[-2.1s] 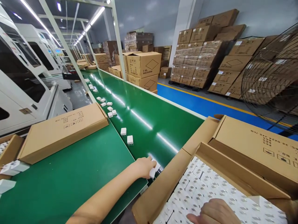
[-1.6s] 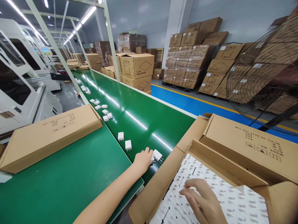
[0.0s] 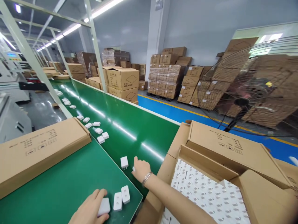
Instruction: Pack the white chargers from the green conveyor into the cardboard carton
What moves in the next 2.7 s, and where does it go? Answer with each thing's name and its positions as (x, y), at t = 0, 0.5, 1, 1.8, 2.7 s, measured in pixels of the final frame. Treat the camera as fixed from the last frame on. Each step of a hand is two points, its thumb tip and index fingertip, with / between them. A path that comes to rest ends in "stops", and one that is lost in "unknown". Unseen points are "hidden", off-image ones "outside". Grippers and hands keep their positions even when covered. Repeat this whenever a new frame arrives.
pair of white chargers: (115, 205) (119, 204) (123, 202) (117, 208) hidden
white charger: (125, 194) (129, 195) (133, 194) (110, 214) hidden
white charger: (134, 169) (131, 163) (134, 179) hidden hidden
white charger: (124, 162) (116, 167) (106, 180) hidden hidden
right hand: (132, 171)/(135, 164) (125, 172)/(127, 163) (142, 179)/(135, 177) outside/(111, 205) unknown

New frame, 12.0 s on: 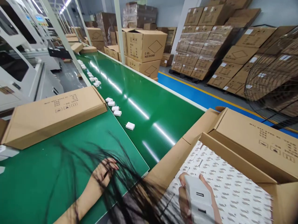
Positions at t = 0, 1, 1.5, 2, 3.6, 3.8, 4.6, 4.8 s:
stack of white chargers: (199, 200) (200, 207) (202, 208) hidden (200, 210) (249, 193) (250, 170) (247, 170)
white charger: (130, 126) (130, 126) (143, 140) (166, 156) (183, 187) (204, 168) (249, 165) hidden
left hand: (112, 169)/(117, 175) (111, 169)/(116, 172) (134, 145)/(138, 145) (156, 158)/(161, 152) (174, 198)/(181, 177) (190, 179)/(190, 169) (240, 169)/(232, 160) (233, 164)/(231, 161)

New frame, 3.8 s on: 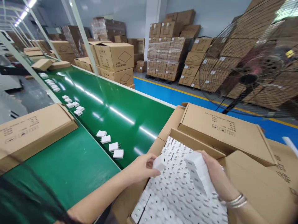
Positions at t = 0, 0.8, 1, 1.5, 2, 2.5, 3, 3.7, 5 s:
stack of white chargers: (199, 173) (209, 152) (206, 153) hidden hidden hidden hidden hidden hidden
white charger: (160, 163) (203, 150) hidden hidden hidden hidden hidden hidden hidden
white charger: (118, 154) (118, 154) (118, 154) (130, 168) (128, 168) (131, 163) (134, 158) (99, 175) (156, 195)
white charger: (114, 147) (114, 147) (114, 147) (114, 147) (114, 147) (117, 152) (128, 156) (90, 182) (154, 181)
pair of white chargers: (104, 136) (104, 136) (104, 136) (104, 136) (110, 145) (115, 142) (117, 151) (85, 182) (157, 205)
white charger: hidden hidden hidden hidden hidden (80, 126) (80, 126) (80, 126) (99, 133)
left hand: (160, 176)/(161, 166) (203, 154)/(198, 148) (196, 151)/(196, 148) (127, 166)/(131, 159) (110, 149)/(112, 141) (118, 148)/(121, 142) (112, 157)/(121, 152) (90, 195)/(92, 186) (106, 141)/(107, 136)
right hand: (199, 154)/(191, 162) (205, 154)/(205, 145) unknown

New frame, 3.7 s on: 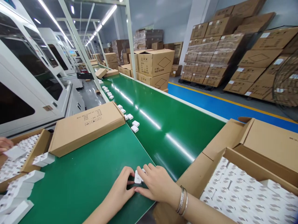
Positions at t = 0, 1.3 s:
white charger: (143, 173) outside
white charger: (139, 177) (222, 210)
pair of white chargers: (137, 176) outside
white charger: (135, 129) (143, 132)
left hand: (134, 188)/(136, 180) (144, 141)/(144, 136)
right hand: (135, 192)/(138, 173) (215, 193)/(200, 215)

